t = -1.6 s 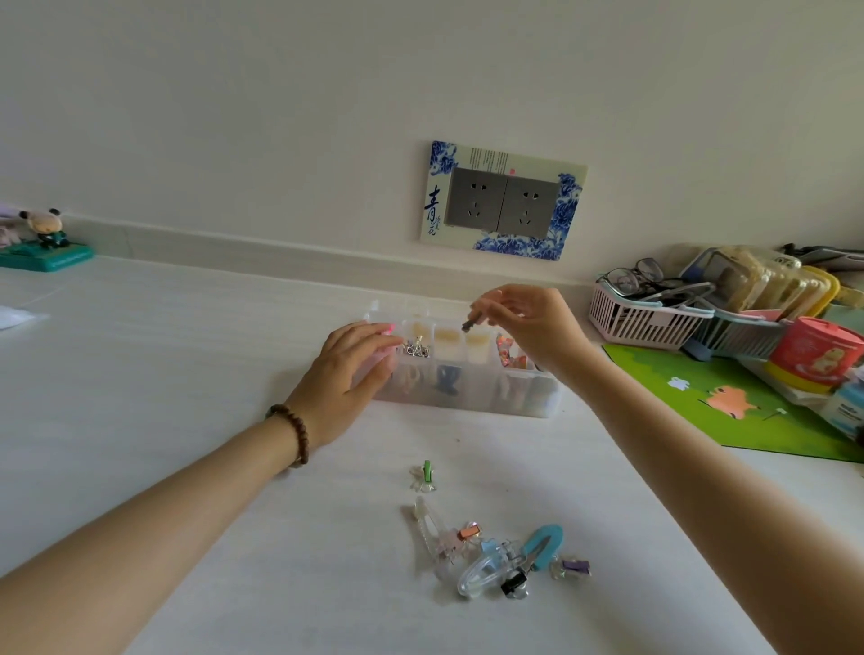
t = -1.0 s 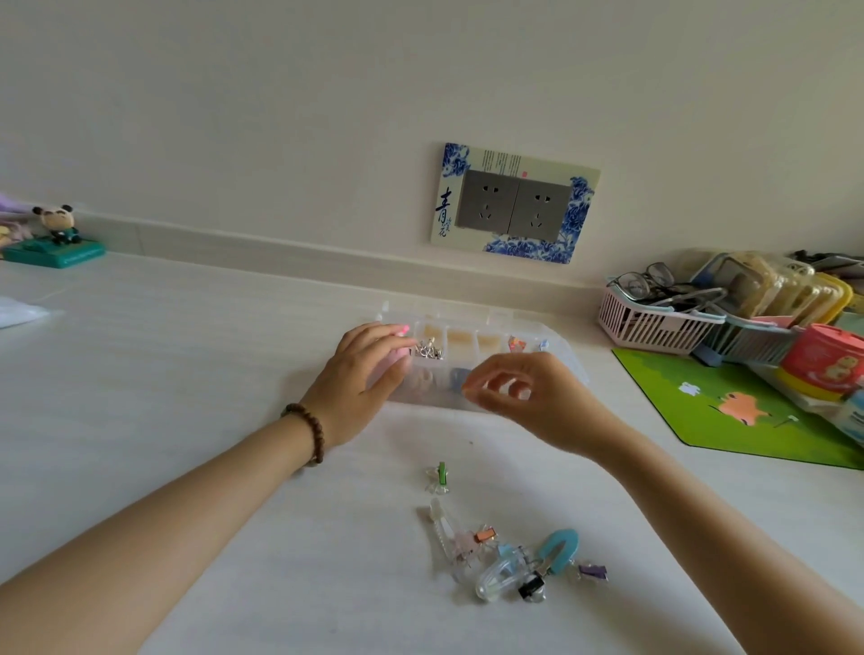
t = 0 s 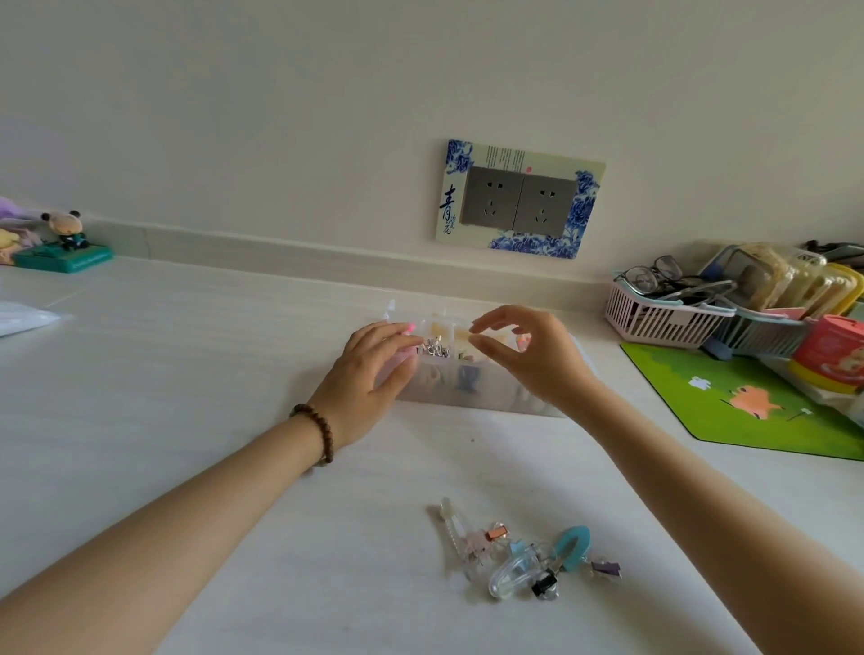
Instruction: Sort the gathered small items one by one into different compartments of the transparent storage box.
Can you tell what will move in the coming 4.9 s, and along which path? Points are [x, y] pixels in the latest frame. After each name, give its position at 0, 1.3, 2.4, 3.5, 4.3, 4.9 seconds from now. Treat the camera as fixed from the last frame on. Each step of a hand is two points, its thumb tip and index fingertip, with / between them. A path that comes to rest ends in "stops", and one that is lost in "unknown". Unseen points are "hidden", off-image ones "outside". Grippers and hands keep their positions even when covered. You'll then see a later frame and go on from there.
clear hair clip with pink ornament: [460, 531] [494, 348] hidden hidden hidden hidden
clear hair clip with blue ornament: [514, 571] [514, 571] [499, 460] hidden hidden hidden
orange binder clip: [495, 533] [495, 533] [495, 533] [495, 533] [495, 533] [486, 464]
black binder clip: [544, 585] [544, 585] [544, 585] [541, 581] [470, 357] [470, 357]
left hand: [414, 356]/[424, 336] [423, 359]/[431, 336] [442, 379]/[451, 350] stops
right hand: [471, 336]/[471, 335] [498, 334]/[494, 335] [511, 462]/[511, 435] [550, 599]/[520, 555] [480, 338]/[480, 325] [480, 475]/[477, 461]

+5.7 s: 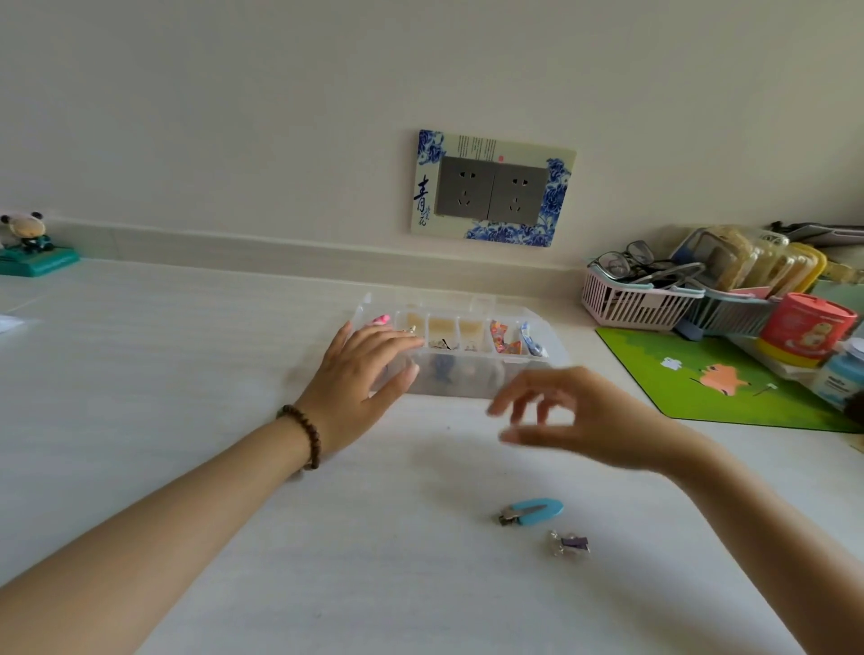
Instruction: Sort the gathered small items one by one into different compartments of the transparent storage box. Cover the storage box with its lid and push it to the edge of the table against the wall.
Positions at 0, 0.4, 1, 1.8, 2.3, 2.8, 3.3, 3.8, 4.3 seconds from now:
purple binder clip: [574, 543] [570, 521] [565, 491] hidden hidden hidden hidden hidden hidden
teal hair clip: [532, 512] [532, 512] [532, 512] [532, 512] [502, 471] [517, 310] hidden hidden hidden
left hand: [412, 364]/[425, 340] [412, 366]/[424, 340] [413, 365]/[423, 339] [413, 366]/[426, 338] [414, 363]/[425, 340] [405, 348]/[417, 351] [382, 306]/[367, 280] [383, 278]/[367, 283] [367, 259]/[375, 268]
right hand: [501, 436]/[490, 414] [546, 553]/[550, 529] [553, 504]/[549, 495] [466, 321]/[461, 321] [468, 483]/[475, 468] [512, 284]/[518, 276] [531, 295]/[535, 300] [530, 285]/[525, 293] [551, 281]/[531, 304]

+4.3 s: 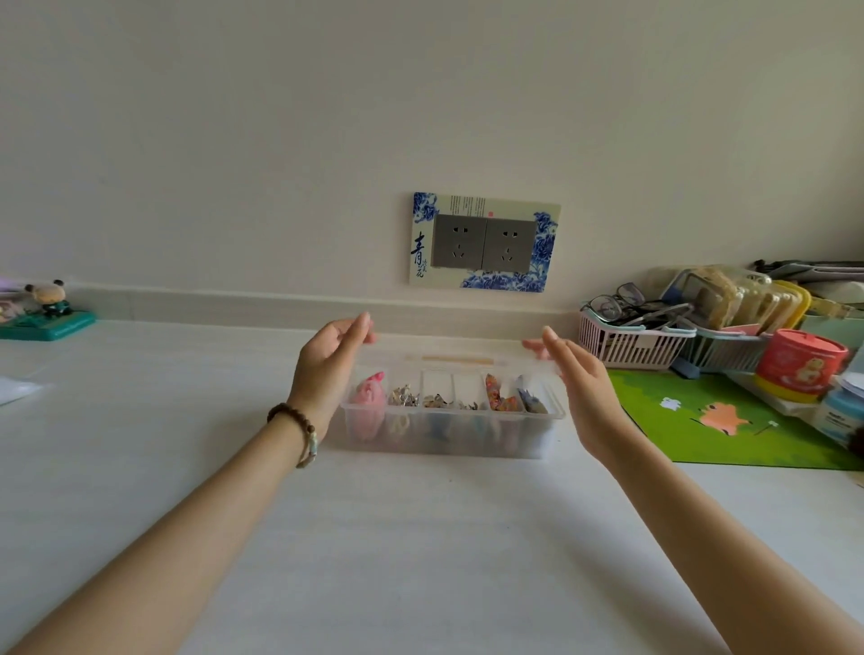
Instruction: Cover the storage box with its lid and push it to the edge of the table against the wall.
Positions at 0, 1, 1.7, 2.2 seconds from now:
transparent storage box with yellow handle: [450, 411] [477, 393] [525, 342] [523, 331]
left hand: [366, 319]/[374, 326] [432, 362]/[392, 328] [490, 322]/[465, 310] [492, 311]/[466, 300]
right hand: [540, 334]/[524, 355] [555, 382]/[559, 369] [584, 341]/[595, 321] [564, 351]/[570, 314]

